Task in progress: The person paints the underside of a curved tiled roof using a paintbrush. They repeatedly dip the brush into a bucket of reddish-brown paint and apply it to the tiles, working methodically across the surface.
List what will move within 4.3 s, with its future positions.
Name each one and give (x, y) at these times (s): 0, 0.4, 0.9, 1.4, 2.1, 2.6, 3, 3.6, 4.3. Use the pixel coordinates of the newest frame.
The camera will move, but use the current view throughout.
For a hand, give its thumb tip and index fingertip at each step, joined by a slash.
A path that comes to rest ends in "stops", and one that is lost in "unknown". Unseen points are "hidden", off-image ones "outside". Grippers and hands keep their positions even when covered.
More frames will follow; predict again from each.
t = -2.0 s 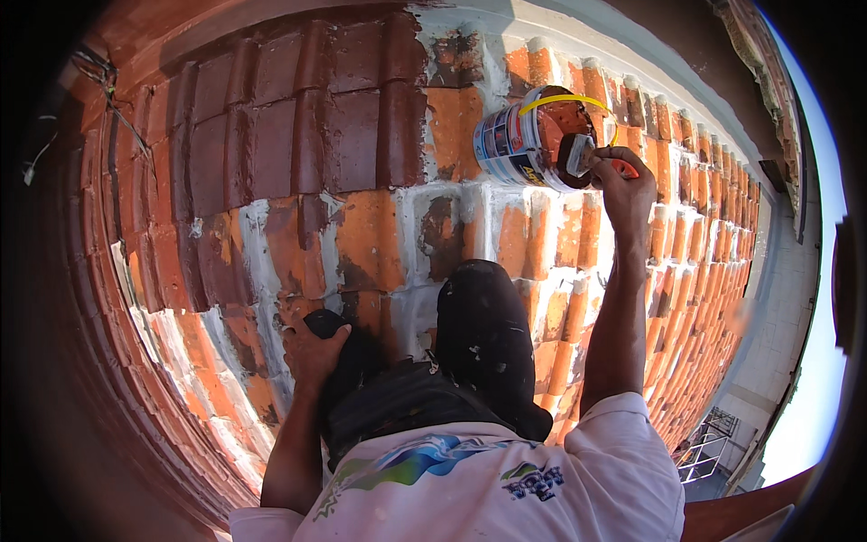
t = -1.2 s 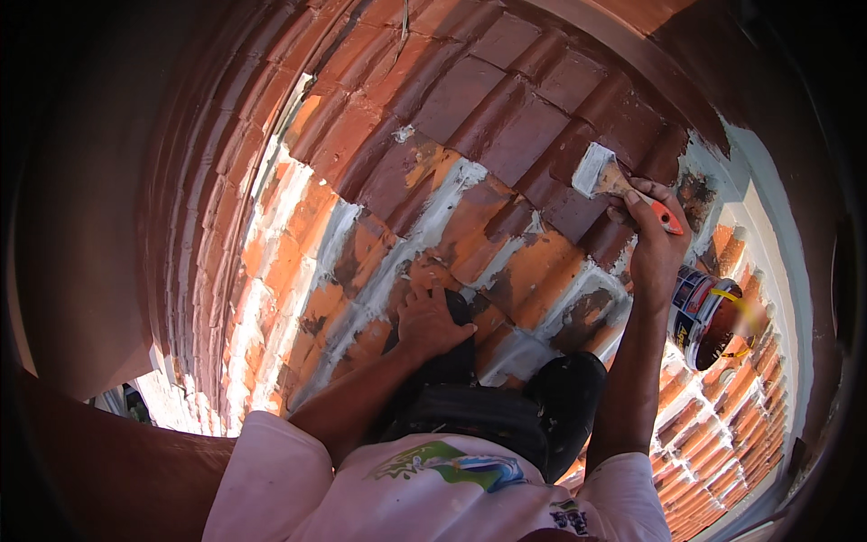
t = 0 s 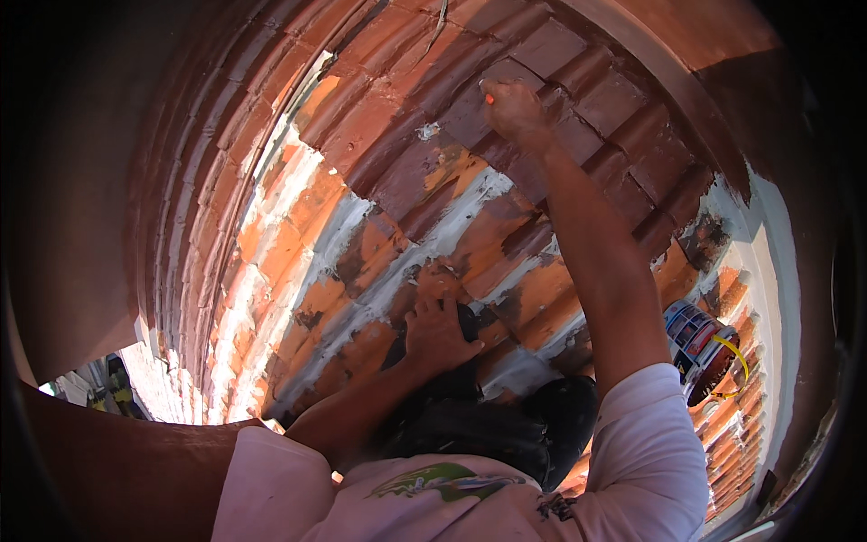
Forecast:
paintbrush with orange handle: (488, 95) (423, 147) (477, 212) (710, 445) (704, 417) (485, 161) (455, 130) (418, 161) (421, 152)
right hand: (489, 99)/(485, 92) (422, 153)/(422, 144) (491, 217)/(492, 213) (711, 465)/(712, 458) (709, 446)/(711, 433) (483, 167)/(487, 157) (452, 138)/(459, 129) (408, 168)/(420, 160) (408, 166)/(413, 162)

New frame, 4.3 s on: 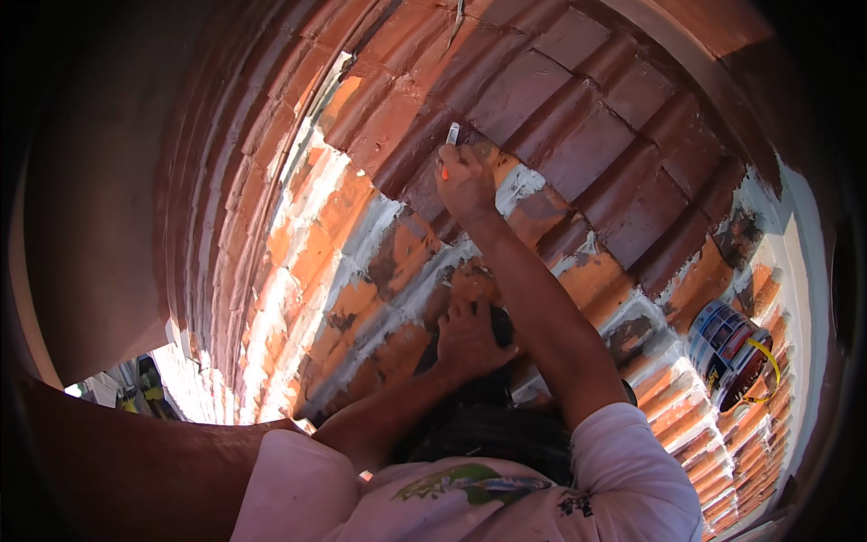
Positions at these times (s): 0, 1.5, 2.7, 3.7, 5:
paintbrush with orange handle: (450, 146) (455, 147) (513, 183) (747, 432) (511, 204)
right hand: (437, 161)/(442, 157) (443, 157)/(456, 152) (500, 191)/(513, 196) (743, 462)/(747, 449) (517, 230)/(513, 213)

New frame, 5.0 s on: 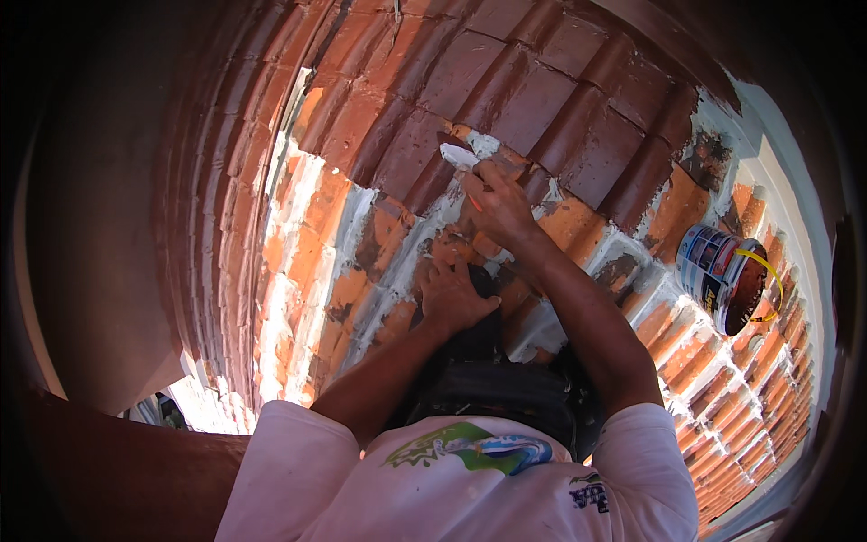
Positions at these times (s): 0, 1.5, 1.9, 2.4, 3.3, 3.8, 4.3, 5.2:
paintbrush with orange handle: (465, 168) (420, 138) (427, 146) (446, 138) (475, 167) (597, 227) (749, 336) (610, 214)
right hand: (476, 191)/(467, 175) (402, 162)/(403, 158) (390, 161)/(391, 159) (411, 179)/(410, 177) (478, 184)/(476, 175) (616, 260)/(615, 246) (754, 346)/(752, 341) (632, 236)/(632, 222)

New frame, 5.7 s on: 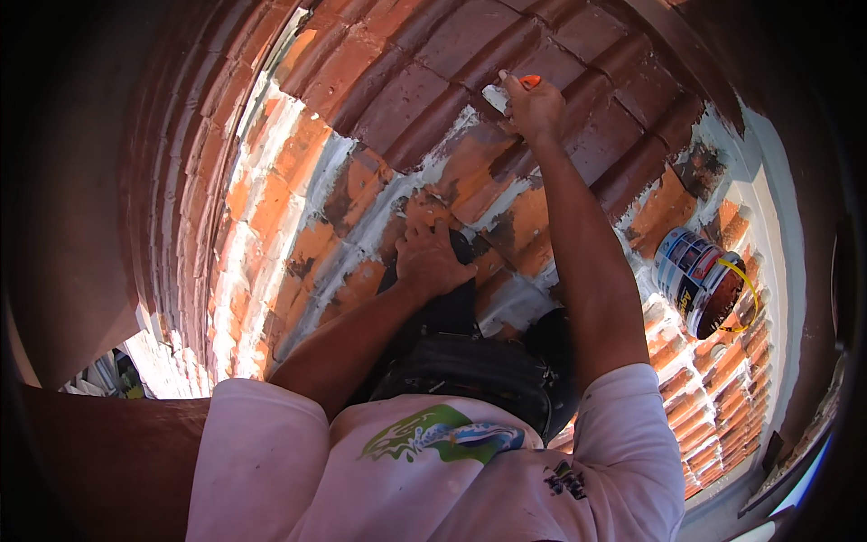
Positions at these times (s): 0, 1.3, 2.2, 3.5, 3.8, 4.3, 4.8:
paintbrush with orange handle: (507, 92) (459, 163) (447, 152) (429, 176) (445, 172) (452, 162) (442, 185)
right hand: (503, 76)/(512, 98) (463, 166)/(465, 156) (445, 180)/(447, 168) (425, 167)/(440, 172) (438, 179)/(448, 173) (443, 177)/(449, 170) (450, 188)/(452, 175)

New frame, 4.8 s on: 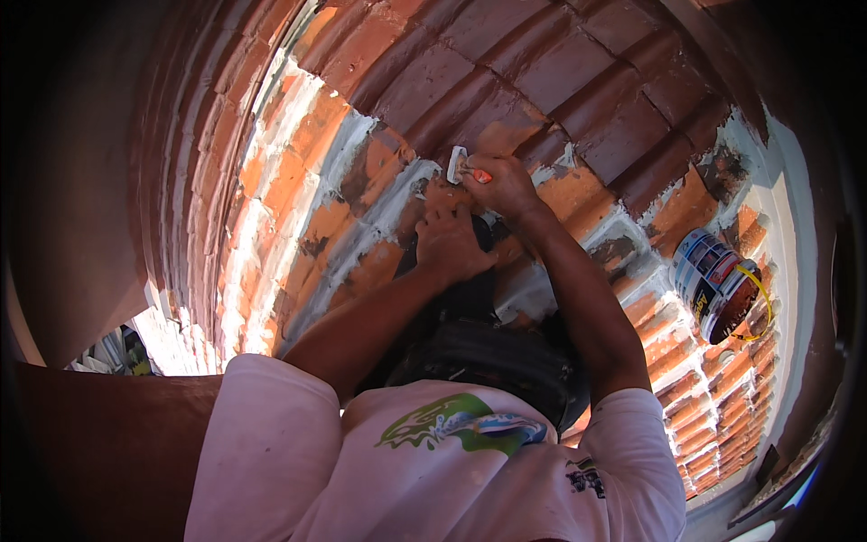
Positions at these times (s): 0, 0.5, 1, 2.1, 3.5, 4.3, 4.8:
paintbrush with orange handle: (465, 168) (500, 127) (565, 188) (742, 349) (529, 160) (526, 120) (505, 127)
left hand: (491, 255)/(459, 211) (489, 256)/(457, 210) (489, 256)/(452, 201) (403, 217)/(367, 186) (397, 236)/(366, 186) stops
right hand: (473, 171)/(475, 159) (493, 141)/(496, 135) (576, 223)/(584, 210) (745, 376)/(748, 362) (508, 184)/(508, 172) (486, 151)/(492, 129) (474, 160)/(480, 144)

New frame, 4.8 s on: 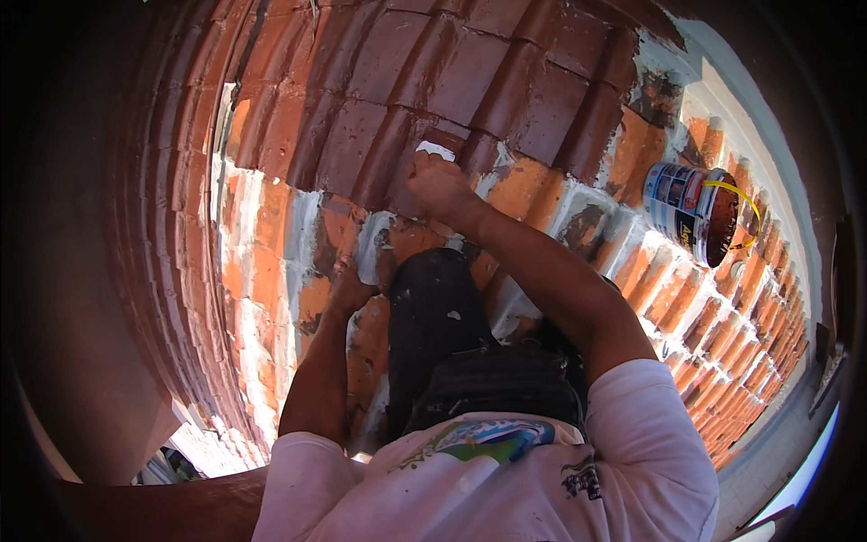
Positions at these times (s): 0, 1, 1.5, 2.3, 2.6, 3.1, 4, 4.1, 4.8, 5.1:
paintbrush with orange handle: (435, 153) (489, 100) (692, 232) (745, 262) (657, 204) (538, 160) (486, 192) (482, 212) (486, 222) (488, 185)
right hand: (419, 195)/(419, 178) (475, 100)/(485, 99) (708, 261)/(708, 250) (761, 277)/(753, 273) (676, 232)/(672, 212) (536, 159)/(542, 158) (489, 212)/(490, 200) (488, 229)/(489, 215) (495, 232)/(492, 219) (494, 195)/(495, 186)

